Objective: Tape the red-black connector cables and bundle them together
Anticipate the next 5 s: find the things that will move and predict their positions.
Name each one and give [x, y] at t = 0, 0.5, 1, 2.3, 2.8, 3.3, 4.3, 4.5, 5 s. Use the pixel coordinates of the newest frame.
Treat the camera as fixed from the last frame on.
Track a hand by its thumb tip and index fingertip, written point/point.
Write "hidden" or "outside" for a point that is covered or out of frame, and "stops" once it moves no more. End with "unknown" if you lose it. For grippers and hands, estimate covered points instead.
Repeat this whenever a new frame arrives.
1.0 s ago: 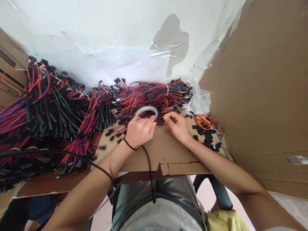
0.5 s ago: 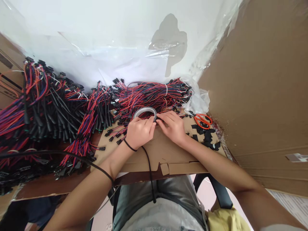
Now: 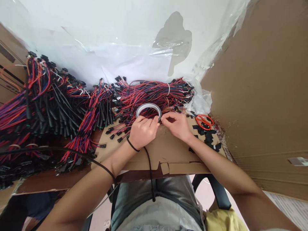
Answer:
black tape roll with white core: [149, 114] [143, 109] [125, 99] stops
small piece of tape: [160, 121] [176, 107] [165, 115] [157, 125] [161, 119] [149, 145] [173, 111] [172, 111] [171, 113]
red-black connector cable: hidden hidden [154, 126] [154, 126] [154, 126] [154, 126] [153, 132] [155, 130] [162, 125]
left hand: [159, 124]/[158, 118] [151, 120]/[152, 111] [138, 106]/[137, 98] [155, 122]/[155, 125] [135, 124]/[136, 128] [142, 120]/[141, 123] [154, 139]/[153, 140] [160, 129]/[160, 132] [170, 122]/[168, 125]
right hand: [163, 118]/[161, 122] [171, 108]/[172, 111] [166, 114]/[166, 113] [158, 123]/[157, 126] [163, 118]/[162, 122] [150, 143]/[152, 145] [173, 111]/[175, 114] [173, 112]/[176, 115] [172, 112]/[173, 117]

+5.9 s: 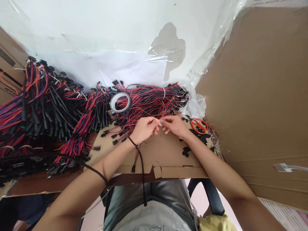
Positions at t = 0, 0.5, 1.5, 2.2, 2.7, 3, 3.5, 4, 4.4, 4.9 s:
small piece of tape: [160, 121] [159, 122] [160, 122] [161, 123] [161, 124] [161, 125] [160, 124] [161, 124] [161, 125] [161, 127]
left hand: [158, 121]/[159, 125] [158, 122]/[160, 126] [157, 122]/[159, 127] [158, 124]/[159, 129] [157, 125]/[159, 130] [157, 126]/[159, 130] [158, 125]/[159, 130] [160, 125]/[159, 129] [161, 121]/[161, 126] [163, 126]/[162, 132]

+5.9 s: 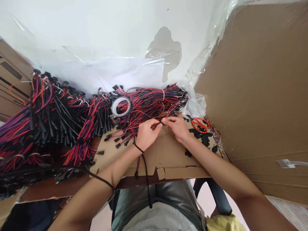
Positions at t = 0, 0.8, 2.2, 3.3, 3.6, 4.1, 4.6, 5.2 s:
left hand: [161, 124]/[161, 126] [160, 125]/[162, 127] [159, 123]/[159, 125] [162, 126]/[160, 127] [162, 125]/[163, 130] [162, 127]/[161, 128] [161, 127]/[157, 131] [159, 124]/[160, 126]

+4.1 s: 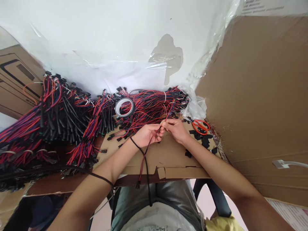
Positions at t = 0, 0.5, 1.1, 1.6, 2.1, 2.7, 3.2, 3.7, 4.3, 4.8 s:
red-black connector cable: [160, 127] [160, 126] [161, 124] [161, 125] [162, 125] [164, 122] stops
left hand: [163, 127]/[162, 129] [162, 127]/[158, 131] [161, 124]/[161, 127] [161, 125]/[161, 129] [161, 124]/[161, 128] [167, 126]/[164, 127] [163, 124]/[165, 129] [163, 126]/[165, 126] [163, 123]/[163, 121] [166, 123]/[162, 121]
right hand: [161, 123]/[161, 128] [161, 122]/[162, 126] [162, 120]/[163, 125] [159, 122]/[162, 128] [176, 109]/[177, 120] [166, 116]/[168, 118] [167, 117]/[168, 117] [166, 115]/[167, 119] [162, 122]/[162, 124] [166, 120]/[167, 126]

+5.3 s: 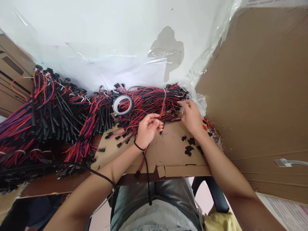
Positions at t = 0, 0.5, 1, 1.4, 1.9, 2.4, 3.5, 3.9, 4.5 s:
red-black connector cable: [161, 117] [166, 122] [165, 122] [165, 121] [164, 120] [163, 113] [154, 117] [89, 115] [90, 121]
left hand: [163, 119]/[159, 117] [168, 126]/[165, 125] [167, 122]/[164, 126] [163, 118]/[164, 125] [165, 119]/[163, 126] [159, 115]/[161, 123] [136, 124]/[138, 124] [78, 137]/[83, 135] [79, 137]/[82, 135]
right hand: [181, 109]/[177, 110] [168, 114]/[170, 122] [167, 116]/[169, 122] [167, 116]/[169, 123] [170, 110]/[168, 115] [173, 105]/[172, 110] [174, 95]/[174, 98] [110, 93]/[110, 96] [100, 98]/[102, 96]

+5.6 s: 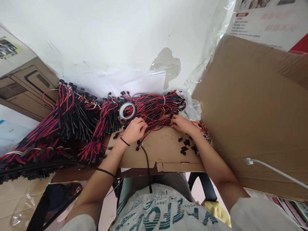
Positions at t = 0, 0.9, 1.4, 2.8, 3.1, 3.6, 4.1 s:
red-black connector cable: [158, 126] [162, 128] [161, 127] [162, 127] [160, 127] [153, 130] [152, 130]
left hand: [147, 126]/[147, 129] [148, 134]/[147, 131] [149, 126]/[151, 132] [149, 132]/[150, 136] [149, 131]/[150, 135] [150, 133]/[154, 135] [134, 117]/[135, 115]
right hand: [172, 126]/[172, 126] [178, 127]/[180, 128] [176, 128]/[178, 128] [183, 124]/[184, 128] [171, 124]/[168, 120] [158, 129]/[157, 132] [158, 131]/[155, 132]

